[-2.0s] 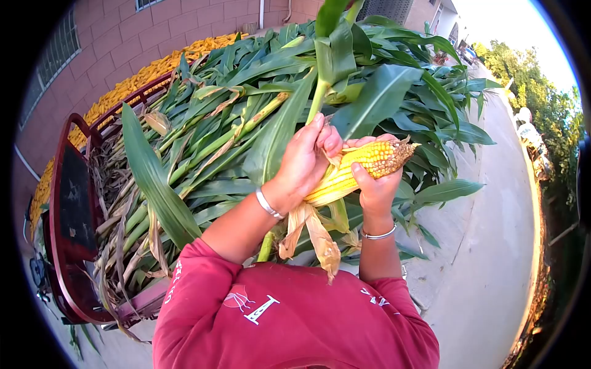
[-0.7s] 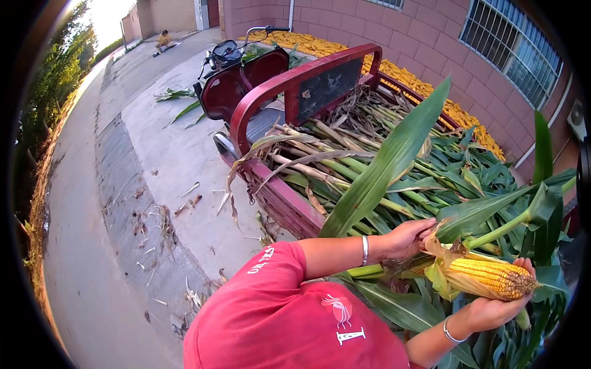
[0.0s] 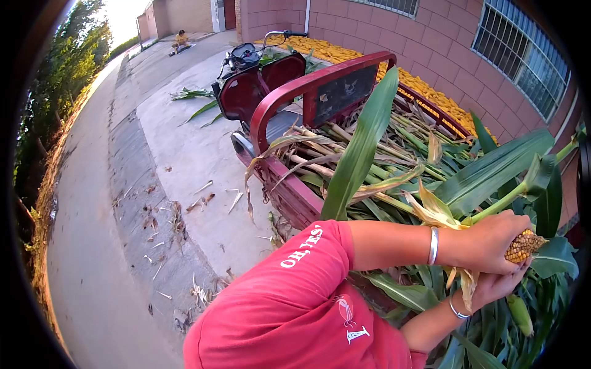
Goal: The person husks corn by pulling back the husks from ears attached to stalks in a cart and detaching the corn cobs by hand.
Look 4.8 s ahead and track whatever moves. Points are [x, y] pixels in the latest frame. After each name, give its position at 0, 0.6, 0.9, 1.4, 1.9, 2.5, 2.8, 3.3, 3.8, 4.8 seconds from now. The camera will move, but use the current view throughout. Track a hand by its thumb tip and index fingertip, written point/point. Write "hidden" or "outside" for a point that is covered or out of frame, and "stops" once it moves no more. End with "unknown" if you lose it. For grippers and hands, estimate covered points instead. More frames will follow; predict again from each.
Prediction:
yellow corn ear: [499, 247] [467, 197] [436, 153] [424, 151] [463, 198] [483, 228] [465, 227] [478, 230] [466, 223] outside
leafy corn stalk: [466, 224] [447, 229] [436, 198] [439, 209] [458, 247] [476, 249] [477, 247] [470, 248] [469, 262] [465, 367]
left hand: [512, 269]/[524, 231] [486, 211]/[484, 174] [460, 158]/[455, 127] [449, 162]/[442, 118] [484, 198]/[480, 173] [497, 239]/[499, 210] [478, 237]/[484, 204] [500, 225]/[500, 200] [497, 183]/[489, 195] outside
right hand: [523, 261]/[524, 247] [509, 238]/[491, 246] [441, 232]/[425, 242] [413, 246]/[400, 254] [388, 286]/[389, 287] [437, 249]/[477, 234] [428, 260]/[460, 238] [428, 251]/[448, 247] [438, 257]/[451, 262] [445, 358]/[455, 361]

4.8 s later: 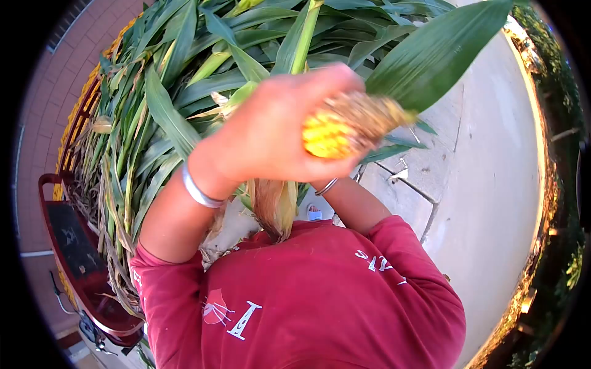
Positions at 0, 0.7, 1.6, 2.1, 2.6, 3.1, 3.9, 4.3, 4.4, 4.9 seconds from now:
yellow corn ear: [332, 129] [218, 54] [303, 162] [264, 192] [215, 161] [200, 163] [274, 169] [291, 140] [279, 141] [132, 119]
leafy corn stalk: [291, 83] [378, 112] [342, 163] stops
bunch of pale corn husks: hidden [341, 91] [265, 99] [192, 113] [117, 112] [127, 116] [106, 89] hidden hidden hidden
left hand: [346, 148]/[353, 94] [129, 35]/[170, 1] [316, 201]/[320, 165] [227, 134]/[237, 132] [129, 105]/[146, 127] [134, 105]/[137, 119] [128, 109]/[142, 116] [269, 192]/[255, 144] [280, 189]/[266, 145] [97, 115]/[106, 104]
right hand: [260, 134]/[271, 110] [360, 138]/[367, 126] [306, 146]/[292, 148] [262, 198]/[251, 183] [211, 180]/[210, 159] [207, 165]/[188, 163] [282, 191]/[284, 160] [306, 137]/[292, 132] [298, 142]/[278, 136] [350, 193]/[339, 199]

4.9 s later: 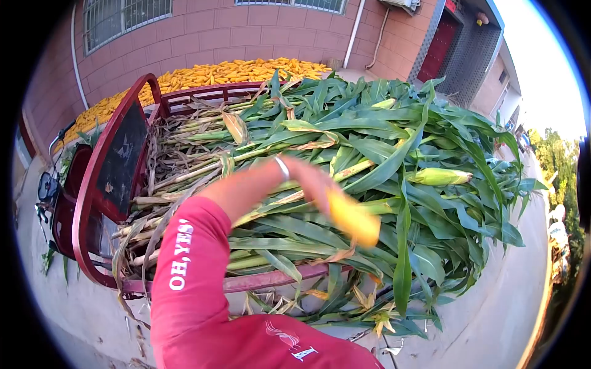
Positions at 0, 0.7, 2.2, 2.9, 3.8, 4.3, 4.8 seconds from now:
corn ear with tan husk: hidden hidden hidden [408, 190] [438, 233] [527, 250] [452, 281]
leafy corn stalk: [342, 175] [342, 175] [351, 177] [370, 260] [384, 262] [398, 268] [369, 285]
left hand: [327, 174]/[331, 171] [295, 190]/[292, 178] [397, 187]/[392, 179] [290, 338]/[289, 322] [294, 316]/[286, 310] [323, 323]/[310, 317] [327, 321]/[316, 318]
right hand: [378, 346]/[364, 345] [359, 302]/[347, 300] [430, 238]/[430, 227] [405, 191]/[414, 182] [430, 238]/[440, 208] [499, 289]/[518, 206] [424, 317]/[448, 230]

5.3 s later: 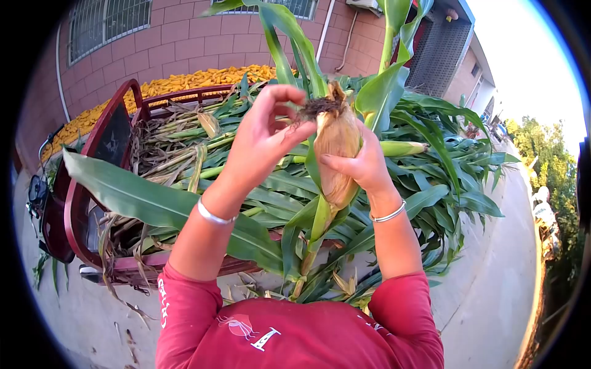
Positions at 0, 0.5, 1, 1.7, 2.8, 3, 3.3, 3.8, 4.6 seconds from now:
corn ear with tan husk: [338, 148] [349, 146] [353, 143] [360, 136] [372, 150] [377, 153] [383, 150] [365, 151] [376, 169]
leafy corn stalk: [323, 214] [333, 210] [333, 204] [338, 203] [337, 193] [344, 191] [357, 194] [360, 191] [349, 197]
left hand: [321, 130]/[307, 112] [352, 77]/[346, 97] [365, 101]/[344, 98] [349, 135]/[339, 146] [335, 245]/[326, 245] [339, 248]/[328, 241] [377, 158]/[371, 125] [349, 110]/[374, 126] [330, 138]/[336, 162]
right hand: [323, 160]/[330, 121] [331, 162]/[338, 127] [336, 155]/[345, 125] [345, 158]/[354, 115] [398, 111]/[369, 117] [405, 114]/[369, 121] [415, 114]/[391, 118] [411, 128]/[408, 142] [424, 136]/[424, 151]

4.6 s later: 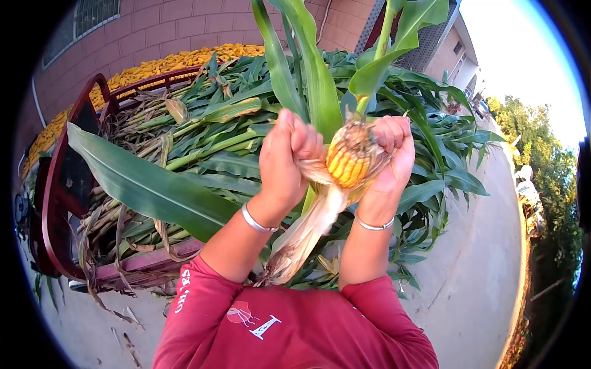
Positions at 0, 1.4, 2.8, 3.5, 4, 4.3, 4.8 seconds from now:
corn ear with tan husk: [351, 159] [280, 131] [171, 128] [207, 157] [229, 194] [260, 202] [302, 217]
leafy corn stalk: [319, 194] [302, 182] [367, 217] [452, 232] [348, 269] [314, 282] [314, 282]
thin white husk strip: hidden hidden [236, 161] [271, 156] [274, 217] [292, 225] [295, 227]
left hand: [290, 124]/[300, 153] [286, 116]/[281, 103] [142, 96]/[159, 94] [191, 114]/[205, 113] [206, 150]/[225, 159] [258, 169]/[263, 177] [290, 193]/[296, 194]
right hand: [411, 116]/[412, 135] [313, 204]/[326, 187] [363, 216]/[376, 204] [482, 204]/[475, 201] [359, 261]/[358, 259] [321, 249]/[326, 236] [294, 237]/[300, 216]

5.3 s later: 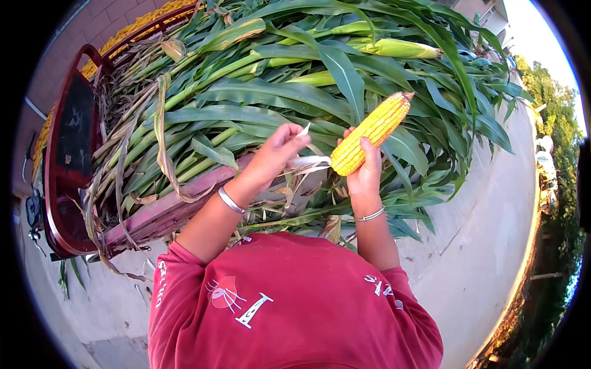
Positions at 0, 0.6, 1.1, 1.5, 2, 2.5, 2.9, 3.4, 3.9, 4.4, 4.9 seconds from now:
corn ear with tan husk: [371, 135] [377, 117] [399, 131] [365, 132] [346, 173] [284, 53] hidden hidden hidden hidden hidden
thin white husk strip: [309, 163] [335, 190] hidden hidden hidden hidden hidden hidden hidden hidden hidden
leafy green corn stalk: [226, 69] [226, 69] [226, 69] [226, 69] [226, 69] [226, 69] [226, 69] [226, 69] [257, 54] [269, 51] [281, 34]
left hand: [308, 143]/[306, 134] [333, 208]/[318, 208] [326, 188]/[328, 146] [326, 214]/[322, 213] [325, 208]/[332, 164] [259, 56]/[272, 60] [176, 32]/[179, 33] [260, 71]/[259, 66] [270, 65]/[270, 47] [282, 50]/[265, 50] [306, 40]/[288, 41]
right hand: [363, 141]/[362, 127] [366, 123]/[383, 118] [396, 130]/[393, 124] [352, 139]/[377, 125] [351, 178]/[340, 167] [345, 245]/[336, 245] [343, 236]/[338, 235] [329, 236]/[324, 234] [346, 265]/[341, 263] [355, 274]/[351, 272] [375, 239]/[371, 236]

